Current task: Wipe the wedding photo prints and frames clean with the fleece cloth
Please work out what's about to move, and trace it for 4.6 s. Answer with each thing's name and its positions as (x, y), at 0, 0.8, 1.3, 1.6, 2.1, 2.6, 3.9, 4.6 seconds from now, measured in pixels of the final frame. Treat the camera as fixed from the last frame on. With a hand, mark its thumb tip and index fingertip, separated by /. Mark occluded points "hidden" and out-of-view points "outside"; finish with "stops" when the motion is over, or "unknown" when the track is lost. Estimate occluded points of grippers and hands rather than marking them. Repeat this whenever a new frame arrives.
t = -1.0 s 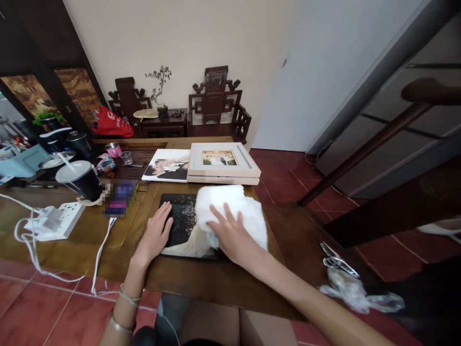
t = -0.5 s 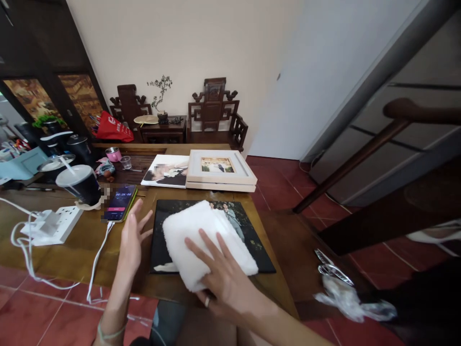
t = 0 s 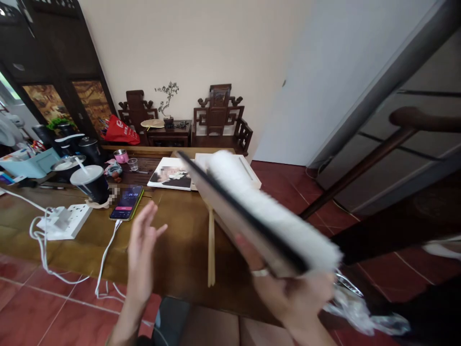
white fleece cloth: (270, 210) (282, 221) (286, 225) (258, 237) (258, 218) (251, 234) (245, 218) (243, 211)
dark wedding photo plaque with white back and stand: (241, 223) (216, 236) stops
left hand: (152, 227)/(150, 207) (175, 221)/(177, 226) (179, 228)/(169, 222) (178, 231)/(168, 218) (180, 230)/(181, 220) (178, 226)/(182, 213) stops

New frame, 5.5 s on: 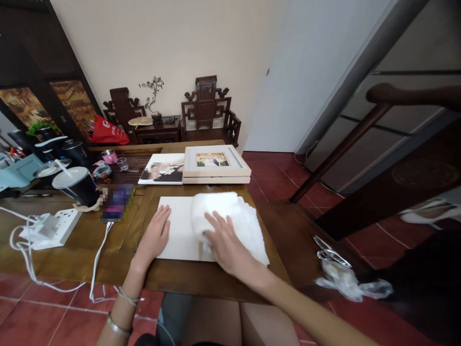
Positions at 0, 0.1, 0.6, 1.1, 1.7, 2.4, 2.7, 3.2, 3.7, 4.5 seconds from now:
white fleece cloth: (228, 225) (234, 249) (223, 214) (220, 244) (207, 252) (198, 251) (202, 209) (213, 196) (261, 266) (265, 267)
left hand: (170, 221)/(174, 209) (170, 221)/(174, 209) (169, 221)/(173, 208) (169, 221)/(173, 208) (168, 223)/(172, 208) (159, 212)/(164, 201) (171, 220)/(175, 210) stops
right hand: (217, 244)/(203, 238) (219, 272)/(208, 269) (212, 226)/(197, 222) (206, 271)/(196, 273) (188, 282)/(183, 283) (187, 281)/(177, 280) (199, 225)/(187, 224) (209, 206)/(198, 207) (267, 296)/(250, 305) (269, 298)/(251, 305)

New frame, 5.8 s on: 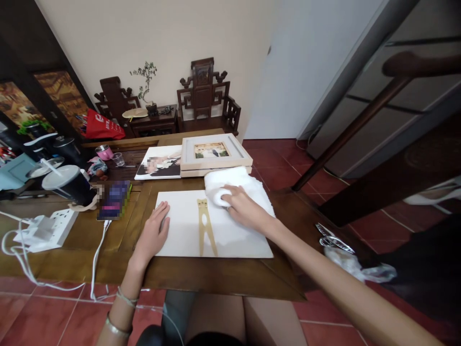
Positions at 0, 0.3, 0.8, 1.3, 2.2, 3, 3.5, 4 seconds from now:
white fleece cloth: (236, 191) (265, 244) (237, 194) (266, 258) (266, 259) (262, 256) (224, 205) (238, 227)
right hand: (237, 208)/(222, 207) (268, 278)/(243, 277) (237, 211)/(222, 210) (277, 292)/(257, 298) (279, 295)/(258, 302) (272, 287)/(252, 296) (218, 225)/(203, 221) (250, 255)/(230, 257)

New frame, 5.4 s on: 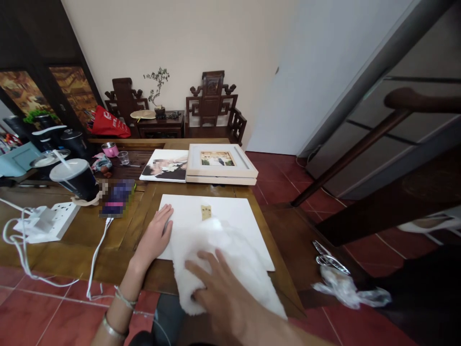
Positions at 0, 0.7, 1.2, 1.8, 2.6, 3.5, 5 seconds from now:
white fleece cloth: (222, 267) (193, 236) (204, 203) (238, 201) (244, 199) (244, 201) (259, 242)
left hand: (172, 221)/(177, 210) (157, 211)/(163, 197) (173, 222)/(178, 209) stops
right hand: (204, 301)/(192, 300) (183, 267)/(173, 270) (198, 220)/(187, 220) (229, 212)/(219, 213) (244, 216)/(233, 218) (241, 218)/(227, 217) (268, 278)/(251, 280)

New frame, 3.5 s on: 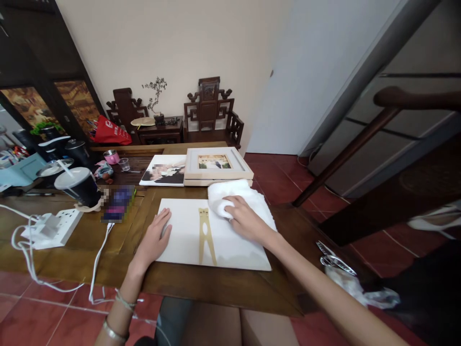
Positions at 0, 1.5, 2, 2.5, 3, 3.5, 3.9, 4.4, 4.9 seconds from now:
white fleece cloth: (240, 203) (254, 243) (245, 218) (245, 232) (257, 264) (242, 220) (262, 277) (238, 213) (260, 268)
right hand: (238, 219)/(225, 219) (264, 278)/(247, 280) (233, 231)/(221, 227) (245, 250)/(231, 249) (252, 288)/(234, 283) (234, 234)/(223, 233) (265, 306)/(243, 304) (231, 223)/(221, 222) (272, 297)/(256, 301)

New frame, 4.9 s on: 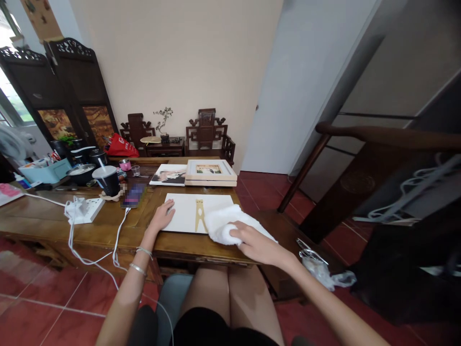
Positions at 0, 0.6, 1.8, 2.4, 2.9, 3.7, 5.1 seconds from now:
white fleece cloth: (236, 226) (208, 213) (206, 208) (192, 217) (186, 196) (236, 227) (227, 196)
left hand: (175, 210)/(177, 203) (175, 210)/(177, 203) (175, 210)/(177, 203) (165, 201)/(170, 196) (173, 209)/(177, 205) stops
right hand: (243, 243)/(233, 246) (202, 228)/(193, 228) (204, 225)/(194, 222) (182, 232)/(176, 231) (172, 204)/(172, 197) (237, 240)/(228, 243) (213, 202)/(211, 200)

